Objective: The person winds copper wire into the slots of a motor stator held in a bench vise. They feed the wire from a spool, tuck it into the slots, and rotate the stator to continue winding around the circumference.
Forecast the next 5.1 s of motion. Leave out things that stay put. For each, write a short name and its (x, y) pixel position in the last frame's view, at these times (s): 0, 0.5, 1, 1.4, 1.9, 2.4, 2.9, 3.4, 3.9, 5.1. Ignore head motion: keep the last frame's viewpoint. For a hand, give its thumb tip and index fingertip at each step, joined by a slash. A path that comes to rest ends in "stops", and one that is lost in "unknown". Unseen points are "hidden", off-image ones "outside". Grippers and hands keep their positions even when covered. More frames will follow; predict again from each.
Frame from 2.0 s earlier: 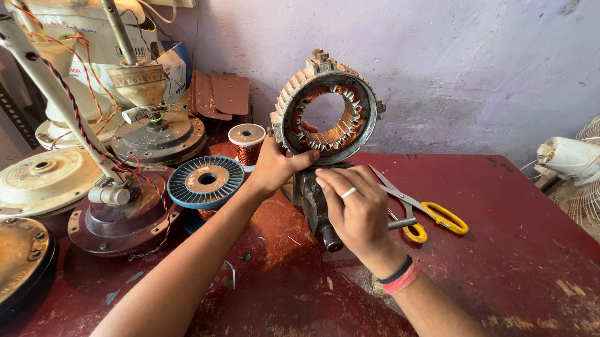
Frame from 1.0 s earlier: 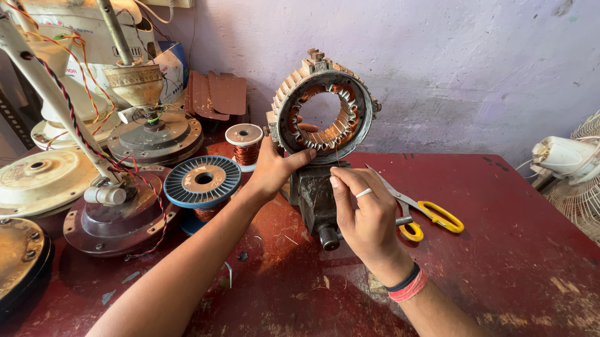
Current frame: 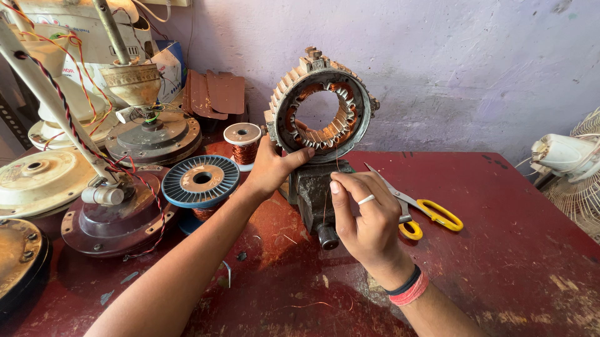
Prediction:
thin copper wire strand: (337, 172) (344, 177) (342, 177) (346, 175) (343, 176) (338, 185) (331, 187) (333, 193) (340, 181) (340, 181)
right hand: (336, 182)/(335, 175) (347, 177)/(348, 171) (347, 178)/(347, 173) (353, 176)/(352, 171) (348, 179)/(347, 173) (343, 186)/(343, 183) (337, 190)/(336, 185) (339, 193)/(339, 196) (354, 202)/(343, 189) (333, 149)/(330, 113)

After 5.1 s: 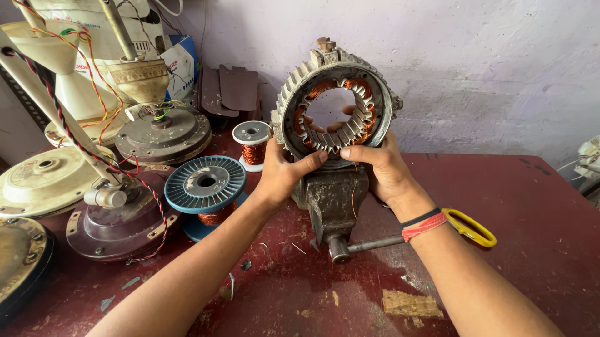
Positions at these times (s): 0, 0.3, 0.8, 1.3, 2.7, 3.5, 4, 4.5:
thin copper wire strand: (355, 187) (355, 187) (355, 187) (355, 187) (352, 187) (341, 178) (345, 156) (344, 151)
right hand: (345, 153)/(344, 112) (346, 152)/(344, 115) (343, 155)/(343, 123) (337, 156)/(339, 124) (346, 166)/(357, 166) (337, 142)/(348, 148) (348, 148)/(358, 153) (343, 142)/(351, 148)

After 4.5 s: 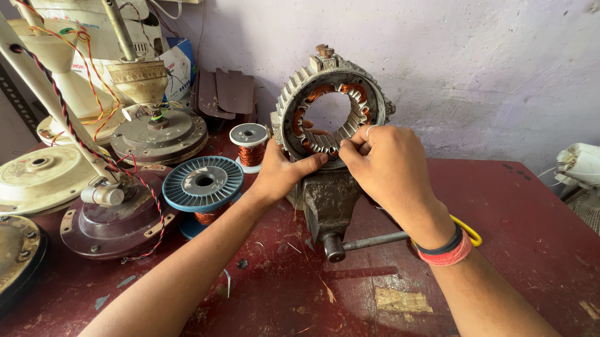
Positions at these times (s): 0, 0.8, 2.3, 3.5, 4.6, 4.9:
thin copper wire strand: (343, 152) (344, 179) (327, 275) stops
right hand: (342, 143)/(350, 149) (348, 170)/(356, 170) (340, 157)/(341, 127) (338, 164)/(337, 129) (336, 155)/(342, 120) (333, 157)/(340, 122)

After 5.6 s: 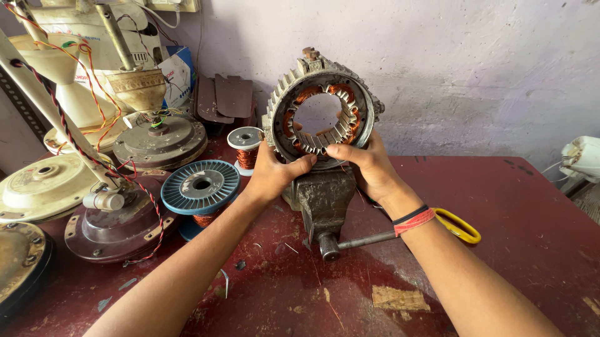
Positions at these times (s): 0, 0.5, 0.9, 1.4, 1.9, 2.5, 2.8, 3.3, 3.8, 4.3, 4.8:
thin copper wire strand: (316, 271) (316, 271) (316, 271) (316, 271) (316, 271) (316, 271) (316, 271) (349, 203) (338, 263) (338, 188) (324, 171)
right hand: (333, 151)/(334, 119) (328, 156)/(331, 123) (328, 156)/(331, 121) (330, 157)/(329, 130) (331, 160)/(330, 124) (329, 158)/(329, 127) (347, 147)/(352, 131) (344, 204)/(366, 209) (340, 267)/(354, 264) (348, 195)/(334, 179) (335, 172)/(327, 167)

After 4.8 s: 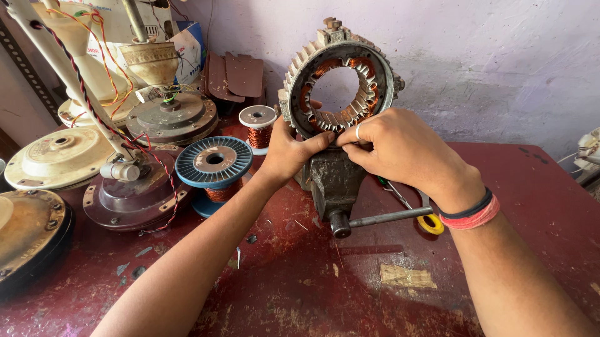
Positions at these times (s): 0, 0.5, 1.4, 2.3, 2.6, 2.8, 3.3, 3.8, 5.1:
thin copper wire strand: (340, 147) (301, 243) (338, 173) (355, 266) stops
right hand: (350, 149)/(343, 144) (317, 242)/(317, 246) (350, 163)/(338, 162) (374, 101)/(392, 66) (349, 120)/(352, 103) (346, 126)/(349, 97) (345, 133)/(354, 92) (342, 135)/(348, 101) (342, 138)/(347, 102)

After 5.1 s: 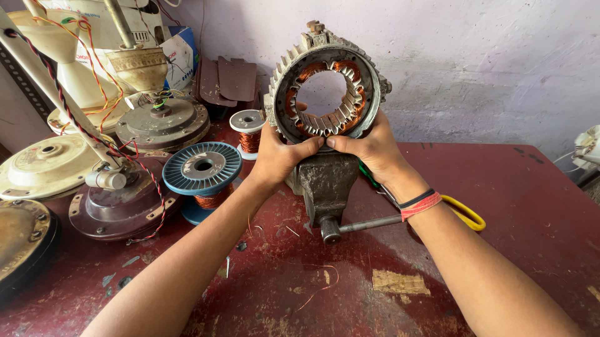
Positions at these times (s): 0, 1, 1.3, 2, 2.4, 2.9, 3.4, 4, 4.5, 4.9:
thin copper wire strand: (330, 284) (330, 284) (330, 284) (330, 284) (330, 284) (330, 284) (330, 284) (293, 182) stops
left hand: (320, 142)/(307, 111) (323, 139)/(302, 105) (322, 141)/(302, 106) (318, 136)/(310, 113) (315, 137)/(300, 100) (316, 138)/(296, 103) (243, 59)/(240, 51) (299, 158)/(336, 144) (300, 162)/(330, 155) (298, 158)/(336, 146)
right hand: (330, 142)/(334, 105) (333, 139)/(336, 105) (333, 139)/(336, 104) (333, 139)/(335, 105) (333, 138)/(334, 105) (356, 145)/(374, 129) (331, 190)/(309, 153) (300, 196)/(305, 194) (307, 200)/(304, 195) (301, 205)/(290, 194)

